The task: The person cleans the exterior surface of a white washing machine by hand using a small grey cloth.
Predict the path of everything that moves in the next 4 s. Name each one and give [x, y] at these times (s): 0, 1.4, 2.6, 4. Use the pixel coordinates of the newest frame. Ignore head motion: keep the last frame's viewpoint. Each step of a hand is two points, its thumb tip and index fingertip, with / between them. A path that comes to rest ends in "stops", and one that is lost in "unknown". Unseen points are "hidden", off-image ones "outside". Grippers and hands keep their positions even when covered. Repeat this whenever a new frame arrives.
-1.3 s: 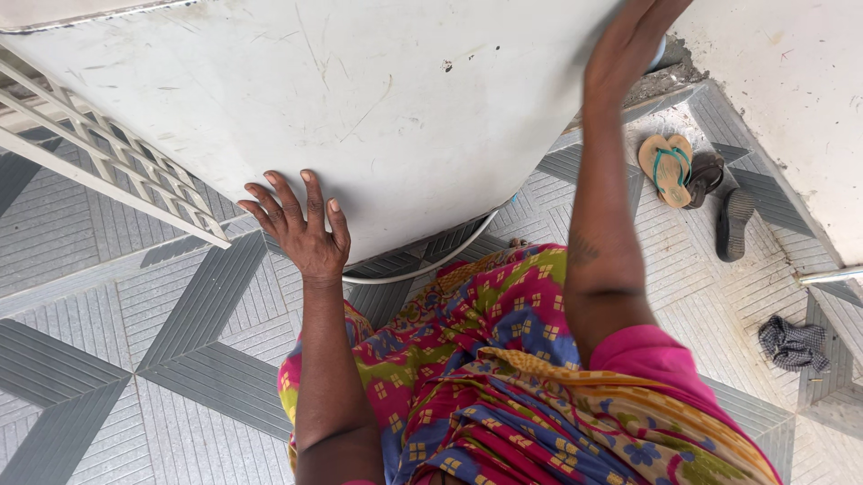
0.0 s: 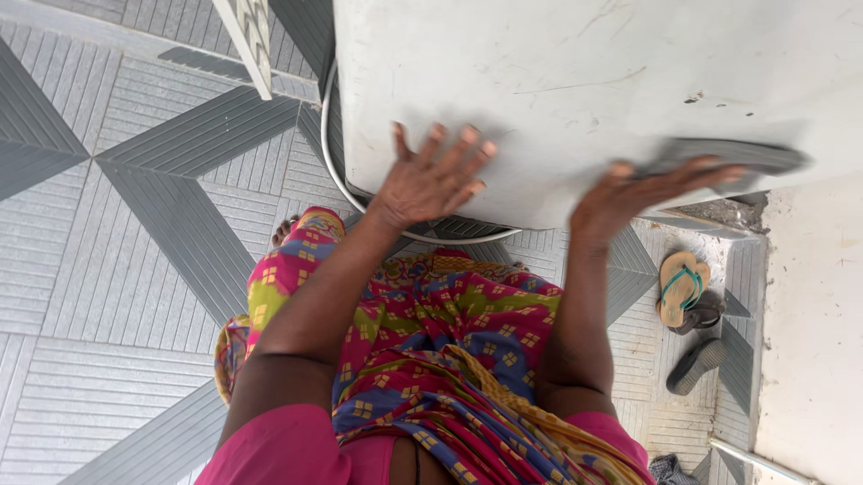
small grey cloth: [721, 158] [457, 135] [474, 134] [626, 124]
left hand: [481, 189]/[486, 151] [485, 173]/[489, 133] [493, 170]/[495, 144] [448, 134]/[435, 81]
right hand: [623, 176]/[704, 166] [588, 164]/[642, 150] [476, 195]/[470, 196] [535, 154]/[591, 128]

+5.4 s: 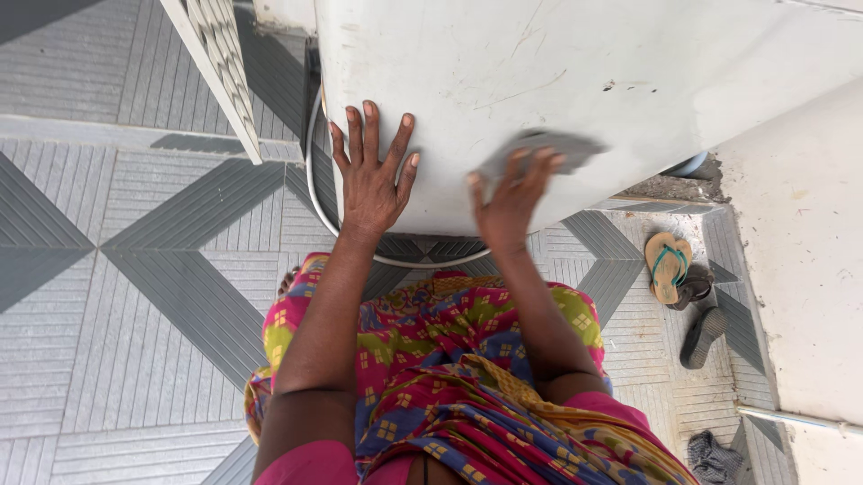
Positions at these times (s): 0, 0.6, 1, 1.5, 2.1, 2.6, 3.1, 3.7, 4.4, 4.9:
small grey cloth: [542, 152] [717, 29] outside [636, 25] [624, 127] [619, 172] [464, 135] [415, 10] [463, 129] [483, 181]
left hand: [416, 156]/[410, 119] [425, 163]/[419, 121] [424, 163]/[416, 122] [416, 165]/[406, 128] [412, 158]/[394, 133] [416, 155]/[399, 126] [421, 157]/[409, 124] [371, 151]/[354, 119] [371, 146]/[347, 111] [397, 160]/[383, 130]
right hand: [473, 176]/[522, 149] [618, 52]/[693, 16] [370, 63]/outside [588, 61]/outside [756, 83]/[792, 64] [593, 169]/[626, 174] [410, 171]/[418, 137] [387, 46]/outside [435, 164]/[420, 143] [449, 197]/[445, 182]

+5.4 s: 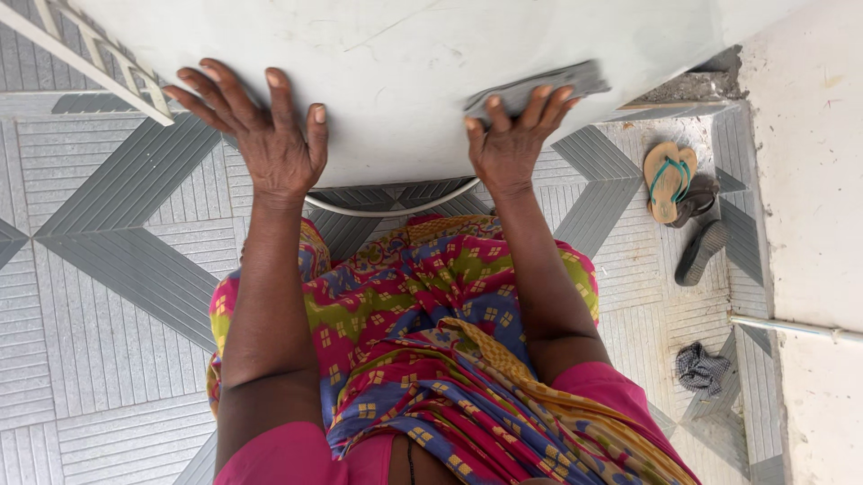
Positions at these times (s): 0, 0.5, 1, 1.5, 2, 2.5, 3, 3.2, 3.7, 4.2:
small grey cloth: [537, 92] [664, 71] [657, 74] [612, 68] [467, 86] [278, 67] [367, 88] [433, 129] [170, 65] [387, 87]
left hand: [315, 115]/[274, 79] [320, 114]/[279, 75] [321, 113]/[282, 74] [326, 108]/[286, 76] [369, 159]/[360, 124] [356, 128]/[333, 74] [403, 136]/[405, 107] [420, 164]/[460, 147] [288, 103]/[182, 80] [400, 135]/[400, 113]
right hand: [467, 119]/[494, 97] [622, 97]/[680, 82] [609, 99]/[669, 85] [532, 103]/[609, 76] [415, 147]/[427, 94] [493, 95]/[541, 70] [557, 82]/[638, 46] [557, 85]/[642, 49] [547, 83]/[634, 42] [414, 112]/[467, 64]

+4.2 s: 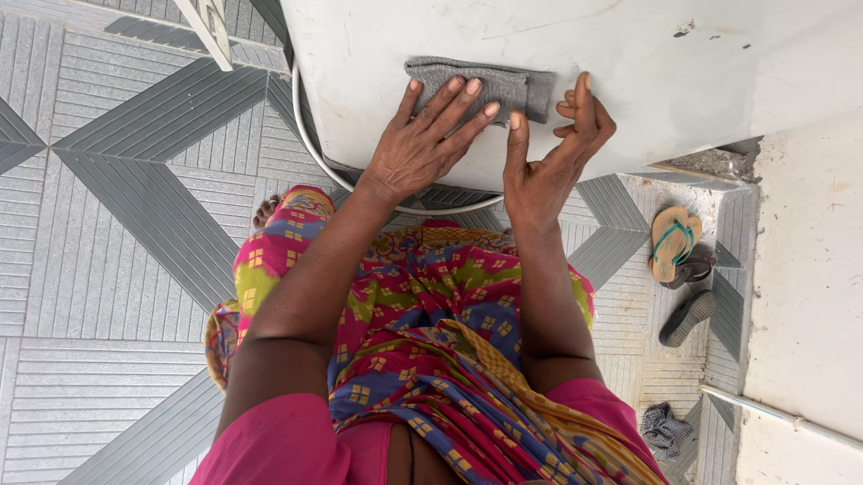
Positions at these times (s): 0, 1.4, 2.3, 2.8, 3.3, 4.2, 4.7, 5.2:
small grey cloth: [480, 89] [523, 120] [541, 71] [533, 61] hidden hidden [480, 107] [687, 2]
left hand: [474, 136]/[490, 115] [405, 78]/[387, 95] [450, 106]/[395, 50] [509, 113]/[515, 56] unknown
right hand: [514, 116]/[580, 84] [627, 126]/[673, 103] [643, 113]/[680, 100] [537, 102]/[601, 60] unknown

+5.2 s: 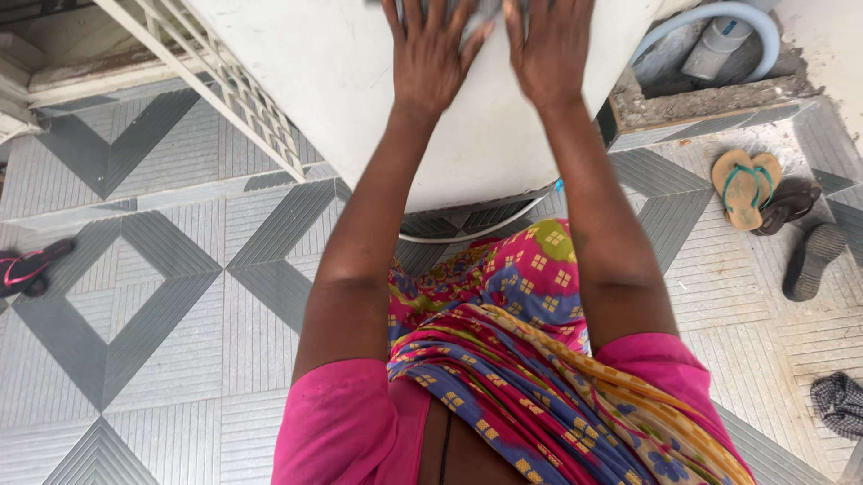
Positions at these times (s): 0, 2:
small grey cloth: [483, 5] [436, 39]
left hand: [486, 48]/[472, 4] [443, 69]/[420, 30]
right hand: [509, 31]/outside [457, 49]/[483, 24]

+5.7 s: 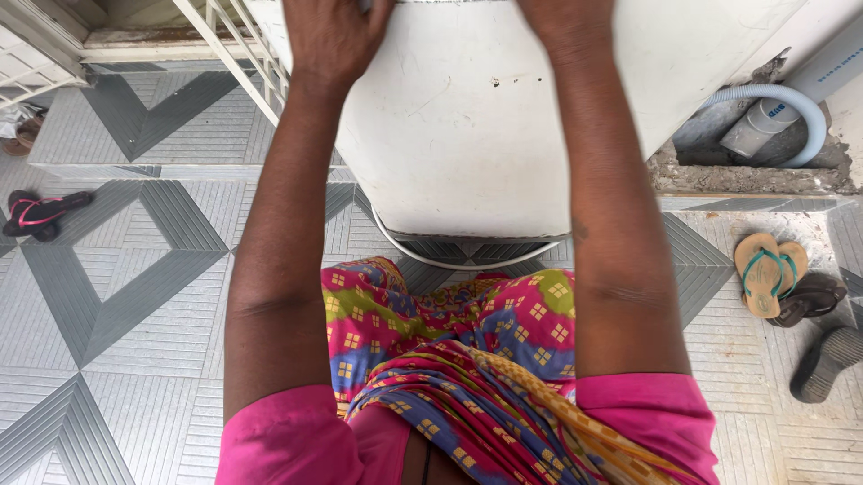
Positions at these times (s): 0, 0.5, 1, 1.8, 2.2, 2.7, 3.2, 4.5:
small grey cloth: hidden hidden [555, 120] [427, 52] [428, 179] [501, 107] [491, 124] [439, 127]

